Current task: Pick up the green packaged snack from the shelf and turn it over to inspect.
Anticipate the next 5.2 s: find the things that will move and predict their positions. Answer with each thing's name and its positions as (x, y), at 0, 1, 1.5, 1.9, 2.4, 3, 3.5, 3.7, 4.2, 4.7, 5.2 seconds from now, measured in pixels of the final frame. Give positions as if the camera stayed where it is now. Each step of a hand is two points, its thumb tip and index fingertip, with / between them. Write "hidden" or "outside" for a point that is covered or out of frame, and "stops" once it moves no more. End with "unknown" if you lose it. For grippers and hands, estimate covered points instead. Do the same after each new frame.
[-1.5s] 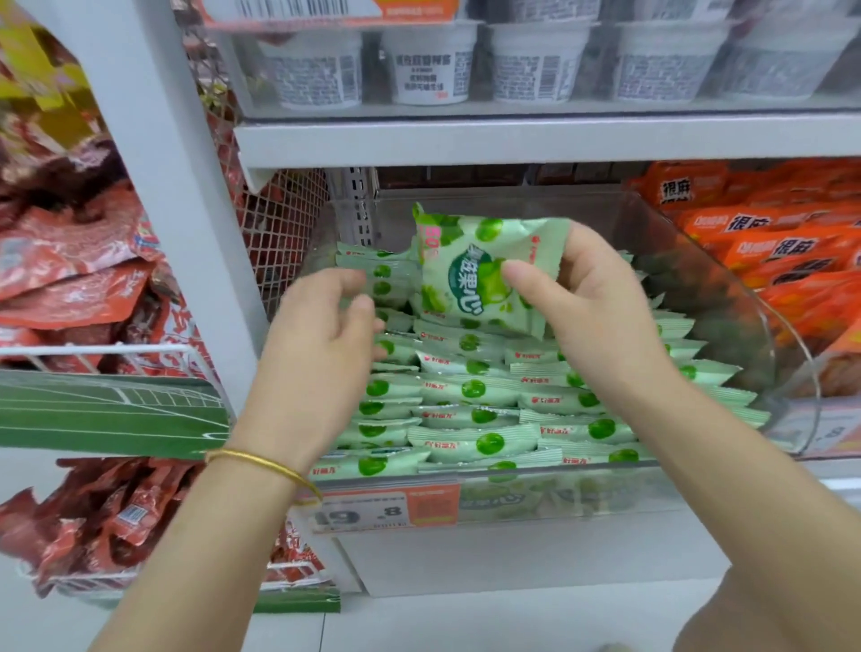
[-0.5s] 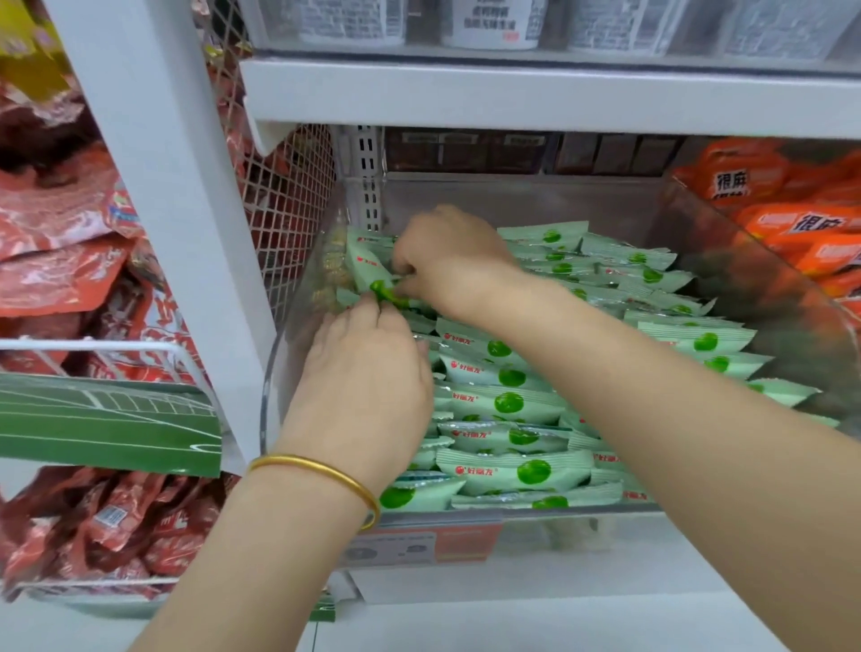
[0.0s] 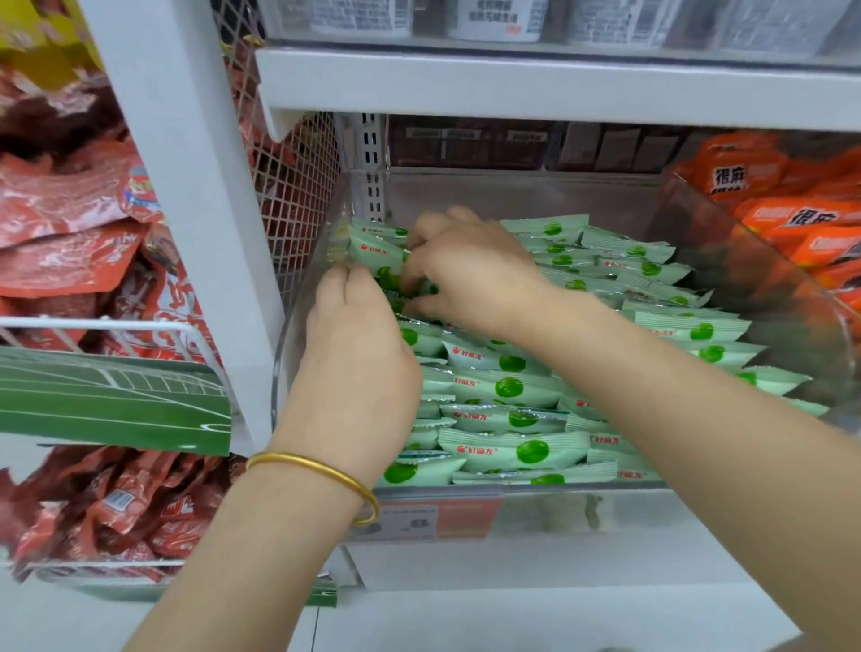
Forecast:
green snack packet: (393, 293) hidden hidden hidden hidden hidden (418, 297) stops
green snack packet: (375, 251) (375, 251) (382, 261) (396, 247) (412, 219) (533, 275) (612, 332) (623, 330) (631, 292) (641, 297) (644, 309)
left hand: (364, 327)/(363, 276) (439, 295)/(398, 259) (431, 303)/(389, 263) (429, 301)/(390, 263) (430, 301)/(389, 262) (474, 233)/(423, 183) (573, 367)/(597, 246) (594, 394)/(602, 244) (597, 340)/(550, 246) (603, 357)/(576, 195) (630, 406)/(639, 227)
right hand: (400, 300)/(402, 281) (466, 232)/(442, 224) (402, 261)/(407, 255) (412, 228)/(417, 228) (439, 192)/(441, 191) (572, 238)/(577, 238) (624, 283)/(590, 308) (622, 285)/(619, 304) (645, 274)/(618, 256) (673, 273)/(650, 237) (667, 282)/(647, 244)

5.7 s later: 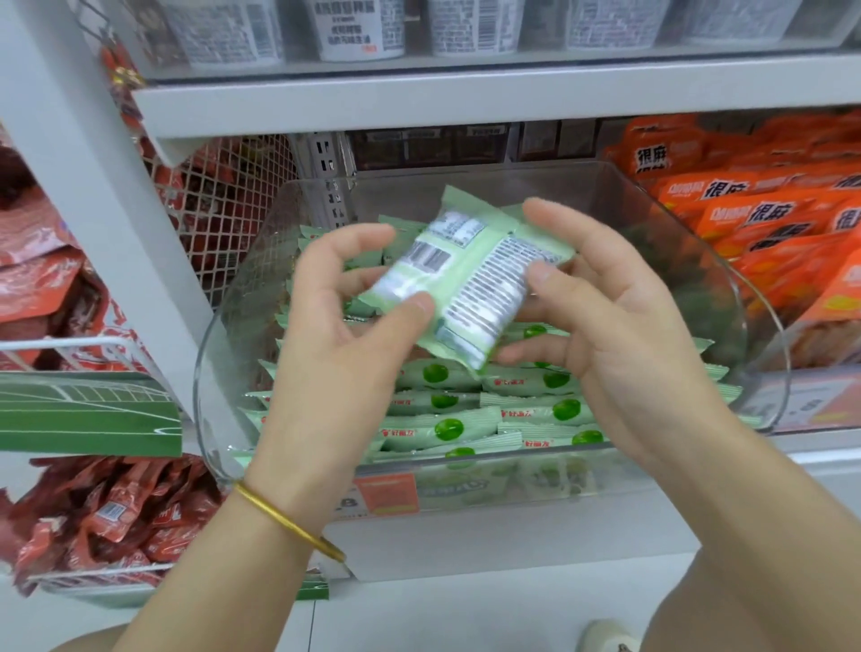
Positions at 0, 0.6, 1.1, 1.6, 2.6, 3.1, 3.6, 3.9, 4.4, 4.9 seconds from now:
green snack packet: (468, 276) (433, 217) (336, 239) (317, 260) (325, 262) stops
green snack packet: (338, 250) (338, 250) (338, 250) (338, 250) (338, 250) (328, 236) (407, 244) (485, 298) (490, 290) (458, 280)
left hand: (435, 297)/(408, 232) (305, 264)/(317, 244) (372, 310)/(340, 308) (340, 316)/(331, 286) (365, 284)/(337, 252) (358, 279)/(326, 240) (372, 238)/(345, 154) (471, 350)/(483, 229) (484, 354)/(478, 221) (465, 323)/(460, 243)
right hand: (528, 272)/(519, 206) (434, 229)/(456, 224) (336, 230)/(350, 217) (330, 276)/(331, 269) (372, 216)/(366, 223) (349, 216)/(351, 215) (463, 209)/(464, 213) (536, 241)/(524, 228) (522, 281)/(517, 221) (550, 232)/(506, 201)

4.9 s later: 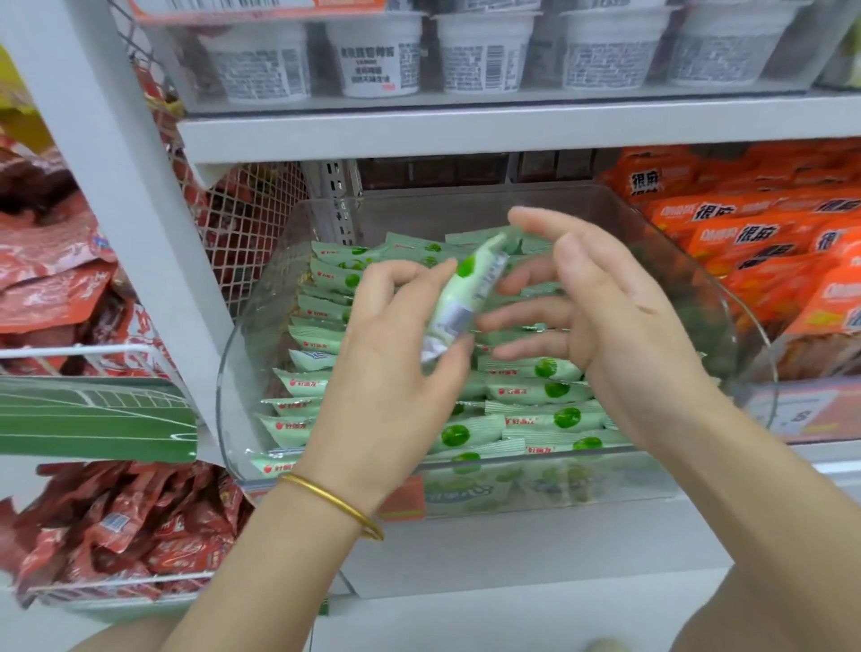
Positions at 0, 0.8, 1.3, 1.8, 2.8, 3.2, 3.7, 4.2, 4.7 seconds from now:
green snack packet: (465, 293) (510, 300) (486, 302) (446, 288) (350, 249) (333, 252) (330, 251) (346, 263) (335, 263)
left hand: (472, 334)/(467, 260) (506, 367)/(513, 240) (528, 366)/(470, 255) (422, 317)/(435, 291) (374, 311)/(347, 296) (361, 311)/(344, 294) (352, 318)/(341, 296) (353, 310)/(340, 279) (351, 312)/(340, 283)
right hand: (551, 250)/(510, 221) (545, 270)/(521, 232) (528, 283)/(508, 252) (472, 309)/(460, 243) (369, 237)/(371, 235) (331, 267)/(335, 245) (343, 273)/(346, 263) (342, 280)/(352, 256) (344, 274)/(356, 267)

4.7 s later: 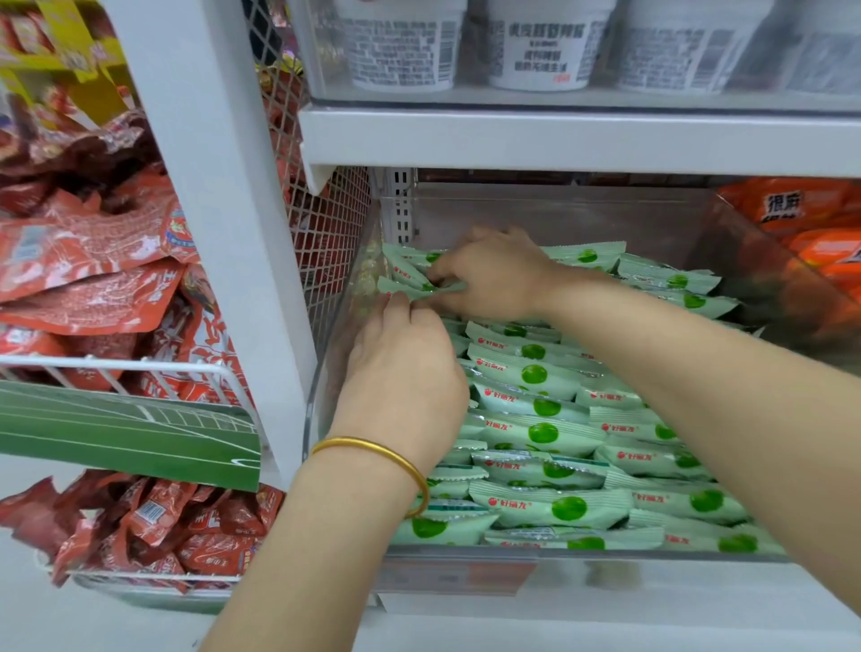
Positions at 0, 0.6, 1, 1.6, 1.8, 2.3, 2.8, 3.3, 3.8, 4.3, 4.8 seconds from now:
green snack packet: (422, 255) (421, 253) (486, 210) (690, 397) (664, 376) (667, 378) (602, 334) (670, 387) (633, 356) (575, 280) (482, 215)
left hand: (432, 334)/(418, 296) (461, 283)/(429, 246) (460, 291)/(424, 265) (646, 426)/(711, 257) (607, 411)/(662, 279) (612, 439)/(642, 285) (596, 395)/(590, 294) (661, 484)/(705, 305) (574, 371)/(564, 314) (434, 273)/(443, 269) (467, 284)/(435, 242)
right hand: (420, 286)/(429, 275) (446, 228)/(448, 239) (535, 192)/(538, 199) (713, 305)/(722, 320) (725, 263)/(692, 316) (693, 300)/(653, 337) (714, 316)/(649, 319) (673, 313)/(648, 300) (719, 284)/(649, 299) (582, 283)/(592, 269) (497, 182)/(515, 183)

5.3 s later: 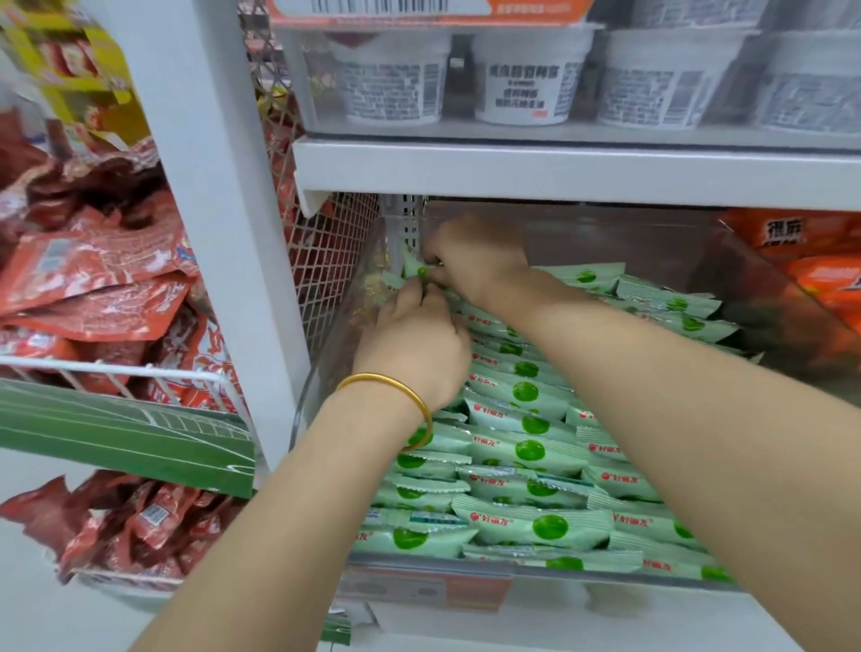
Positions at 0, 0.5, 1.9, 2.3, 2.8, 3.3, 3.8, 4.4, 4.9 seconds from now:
green snack packet: (420, 266) (414, 257) hidden hidden hidden hidden hidden (435, 312) hidden
green snack packet: (553, 567) (553, 567) (553, 567) (553, 567) (553, 567) (553, 567) (553, 567) (545, 570) (572, 465)
left hand: (449, 311)/(431, 279) (413, 343)/(408, 317) (457, 283)/(438, 234) (452, 291)/(427, 256) (450, 286)/(441, 260) (476, 314)/(447, 290) (482, 396)/(466, 338) (500, 411)/(488, 359) (586, 456)/(594, 402)
right hand: (437, 259)/(446, 263) (412, 281)/(429, 272) (484, 304)/(494, 307) (500, 309)/(523, 327) (500, 311)/(512, 315) (643, 371)/(604, 354) (558, 541)/(559, 529) (584, 520)/(582, 532) (648, 397)/(654, 429)

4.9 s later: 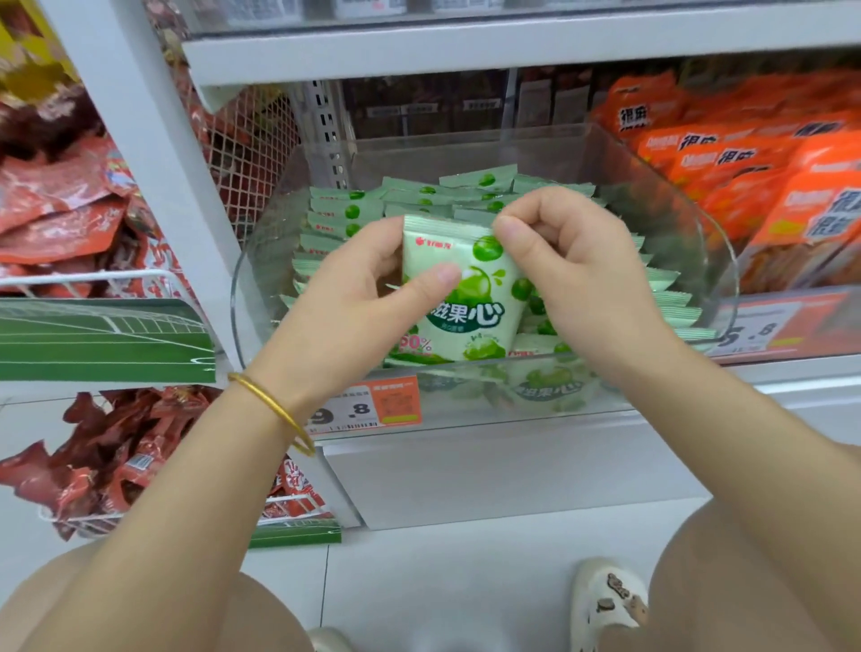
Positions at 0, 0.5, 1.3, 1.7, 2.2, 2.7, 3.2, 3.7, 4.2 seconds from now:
green snack packet: (457, 293) (471, 223) (495, 228) (453, 198) (504, 221) (515, 223) (497, 220) (456, 240) (455, 295)
left hand: (449, 264)/(460, 235) (490, 255)/(461, 189) (494, 293)/(452, 135) (492, 229)/(479, 158) (501, 285)/(482, 142) (507, 298)/(493, 142) (517, 261)/(485, 180) (453, 289)/(449, 228) (404, 230)/(431, 244)
right hand: (494, 222)/(494, 238) (493, 164)/(507, 221) (538, 165)/(526, 202) (530, 166)/(480, 156) (534, 177)/(521, 128) (543, 181)/(527, 142) (520, 196)/(520, 150) (480, 236)/(505, 202) (469, 280)/(482, 252)

